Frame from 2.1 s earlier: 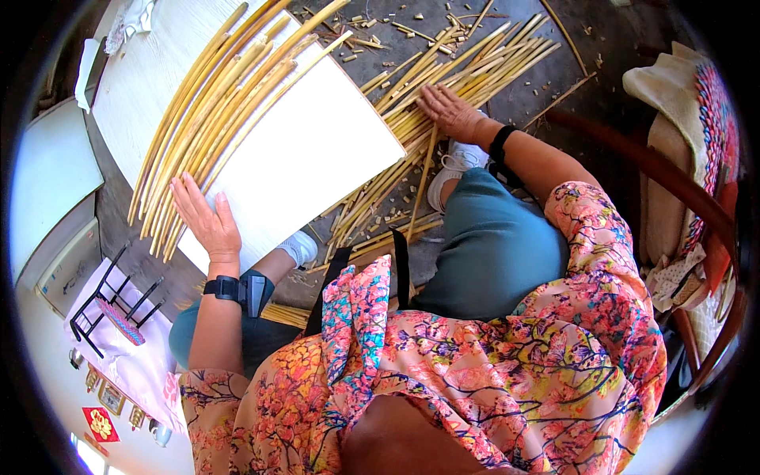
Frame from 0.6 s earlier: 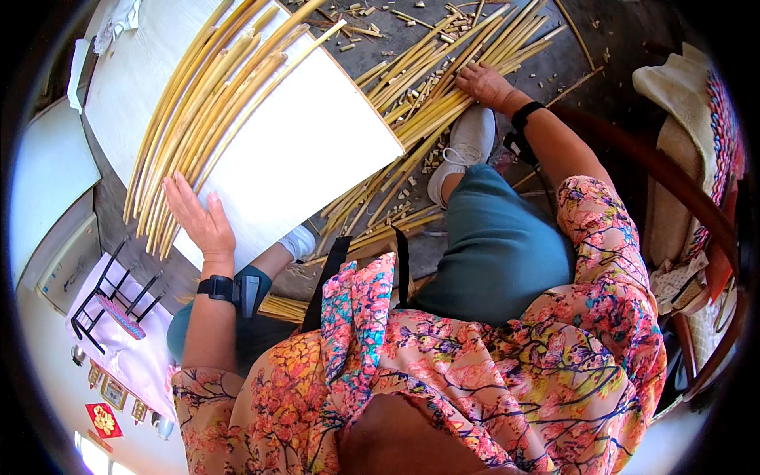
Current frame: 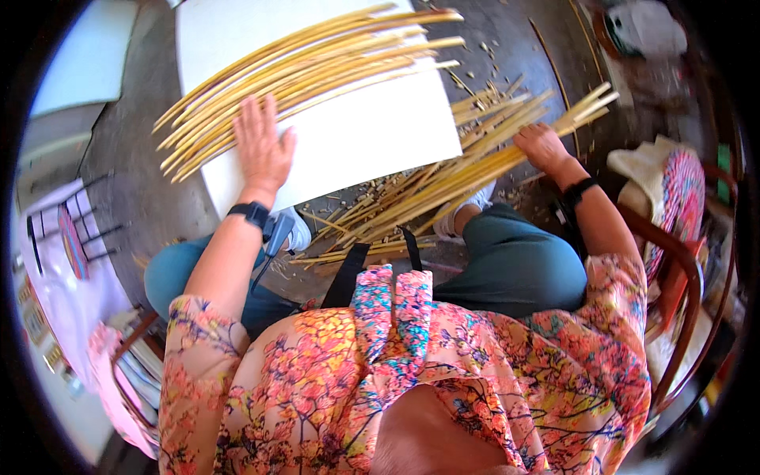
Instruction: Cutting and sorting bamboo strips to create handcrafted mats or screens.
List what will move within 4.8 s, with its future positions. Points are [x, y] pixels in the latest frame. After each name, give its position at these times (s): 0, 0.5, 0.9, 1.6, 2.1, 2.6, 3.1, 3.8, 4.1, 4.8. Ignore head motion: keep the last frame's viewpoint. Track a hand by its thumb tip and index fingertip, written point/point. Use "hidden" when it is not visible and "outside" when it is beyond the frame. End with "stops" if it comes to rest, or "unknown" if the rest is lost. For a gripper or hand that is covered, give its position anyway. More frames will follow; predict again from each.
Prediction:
bundle of bamboo strips: [475, 169] [475, 134] [380, 56] [321, 78] [345, 82] [330, 91] [341, 92] hidden hidden hidden
bundle of bamboo strips: hidden hidden [401, 166] [401, 166] [401, 166] [401, 166] [401, 166] [401, 166] [401, 166] [471, 130]
left hand: [293, 125]/[268, 93] [300, 101]/[278, 78] [156, 126]/[167, 119] [179, 129]/[189, 134] [199, 117]/[205, 125] [313, 120]/[289, 95] [315, 123]/[302, 95] [282, 139]/[270, 108] [268, 149]/[253, 116] unknown
right hand: [524, 143]/[520, 139] [562, 92]/[558, 90] [495, 68]/[484, 50] [372, 80]/[376, 47] [329, 98]/[325, 60] [389, 84]/[368, 66] [381, 82]/[382, 53] [517, 133]/[510, 109] [455, 115]/[445, 95] [485, 127]/[477, 110]

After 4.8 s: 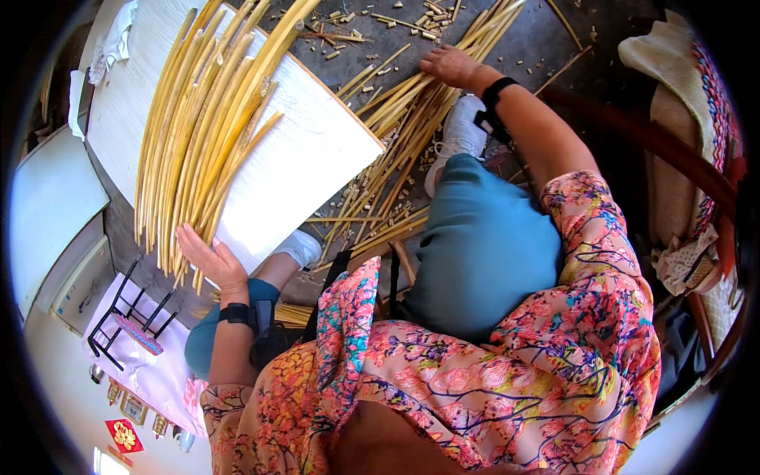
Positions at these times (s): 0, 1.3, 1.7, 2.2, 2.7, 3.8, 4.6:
bundle of bamboo strips: [413, 97] [392, 101] [382, 136] [347, 150] [255, 163] [266, 160] hidden
right hand: [441, 79]/[424, 65] [440, 49]/[429, 45] [456, 48]/[448, 48] [484, 12]/[468, 11] [339, 82]/[321, 78] [329, 136]/[308, 136] [460, 31]/[469, 23]

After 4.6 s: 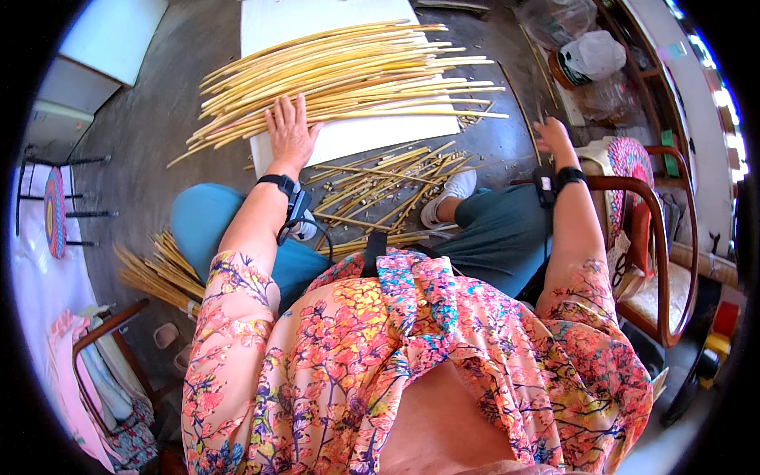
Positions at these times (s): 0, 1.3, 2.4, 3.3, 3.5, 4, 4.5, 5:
small bundle of bamboo strips: [389, 182] [389, 182] [389, 182] [415, 198] [413, 200] [434, 192] [465, 179] [462, 159]
large pile of bamboo strips: [332, 77] [333, 77] [329, 92] stops
left hand: [319, 123]/[299, 95] [345, 115]/[317, 81] [350, 118]/[333, 83] [346, 124]/[330, 87] [344, 124]/[328, 87] [344, 123]/[328, 87] [350, 128]/[335, 95] [287, 76]/[269, 64]
right hand: [531, 128]/[537, 127] [489, 85]/[495, 79] [423, 158]/[418, 150] [453, 192]/[438, 177] [447, 191]/[430, 178] [446, 189]/[440, 183] [492, 173]/[486, 172] [516, 155]/[520, 147]

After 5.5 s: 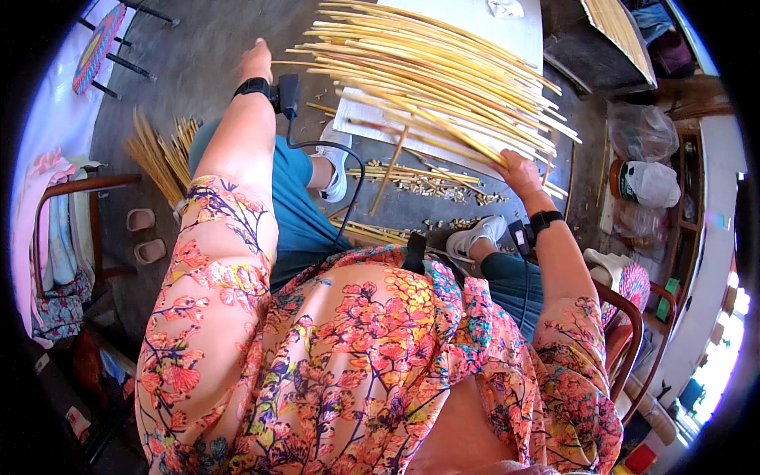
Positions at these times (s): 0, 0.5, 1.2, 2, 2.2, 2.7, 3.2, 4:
small bundle of bamboo strips: [457, 131] [471, 110] [449, 93] hidden hidden hidden hidden hidden
large pile of bamboo strips: [433, 71] [433, 71] [433, 71] [433, 71] [433, 71] [433, 71] [433, 71] [454, 79]
bent bamboo strip: [403, 133] [412, 100] [313, 60] outside [463, 112] [475, 207] stops
left hand: [276, 35]/[267, 51] [398, 109]/[387, 82] [313, 56]/[316, 52] [194, 37]/[198, 26] [333, 91]/[346, 81] [264, 29]/[240, 36] [264, 28]/[262, 45] [267, 39]/[269, 59]
right hand: [497, 170]/[510, 165] [494, 144]/[511, 136] [499, 138]/[496, 117] [494, 137]/[499, 114] [493, 139]/[506, 115] [501, 152]/[525, 133] [502, 149]/[518, 132] [549, 149]/[574, 151]

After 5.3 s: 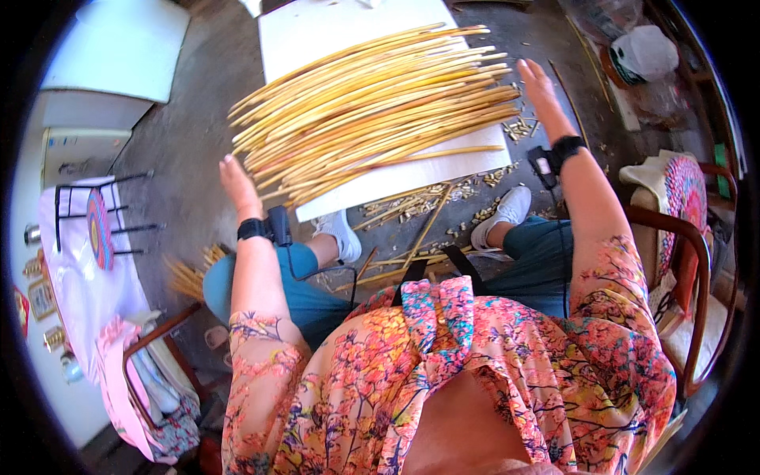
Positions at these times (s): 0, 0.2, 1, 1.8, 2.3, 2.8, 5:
large pile of bamboo strips: [370, 109] [381, 106] [372, 86] [355, 99] [352, 98] [352, 98] [376, 91]
left hand: [234, 151]/[227, 153] [334, 148]/[300, 122] [352, 124]/[335, 94] [393, 122]/[367, 96] [381, 91]/[350, 70] [383, 105]/[353, 83] [170, 113]/[205, 39]
right hand: [519, 63]/[528, 62] [515, 93]/[520, 81] [424, 182]/[426, 160] [406, 214]/[413, 196] [404, 228]/[407, 206] [406, 225]/[407, 204] [685, 282]/[699, 236]

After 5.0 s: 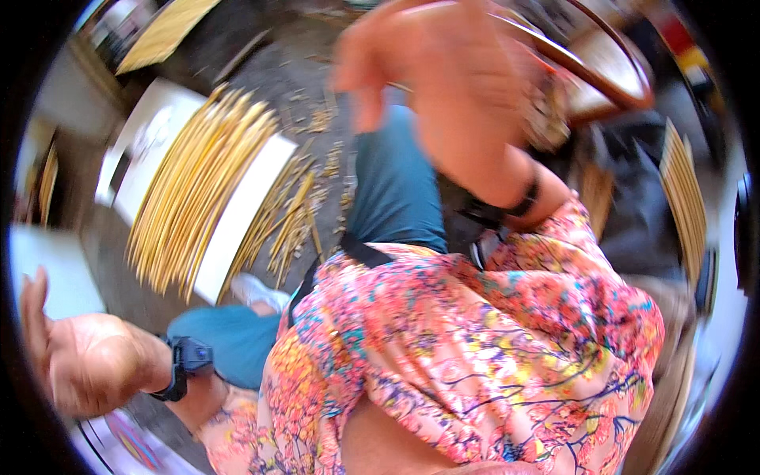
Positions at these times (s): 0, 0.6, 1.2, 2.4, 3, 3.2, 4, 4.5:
small black pouch: hidden hidden [554, 321] hidden [337, 141] [251, 186] [243, 233] [248, 232]
left hand: [61, 312]/[50, 255] [154, 248]/[157, 244] [161, 277]/[165, 273] [165, 265]/[167, 259] [160, 247]/[165, 238] [174, 221]/[180, 213] [242, 245]/[232, 235] [253, 243]/[244, 242]
right hand: [427, 54]/[398, 11] [475, 217]/[478, 215] [542, 337]/[557, 331] [570, 296]/[591, 289] [345, 164]/[329, 122] [270, 202]/[244, 176] [252, 230]/[234, 222] [257, 235]/[240, 225]

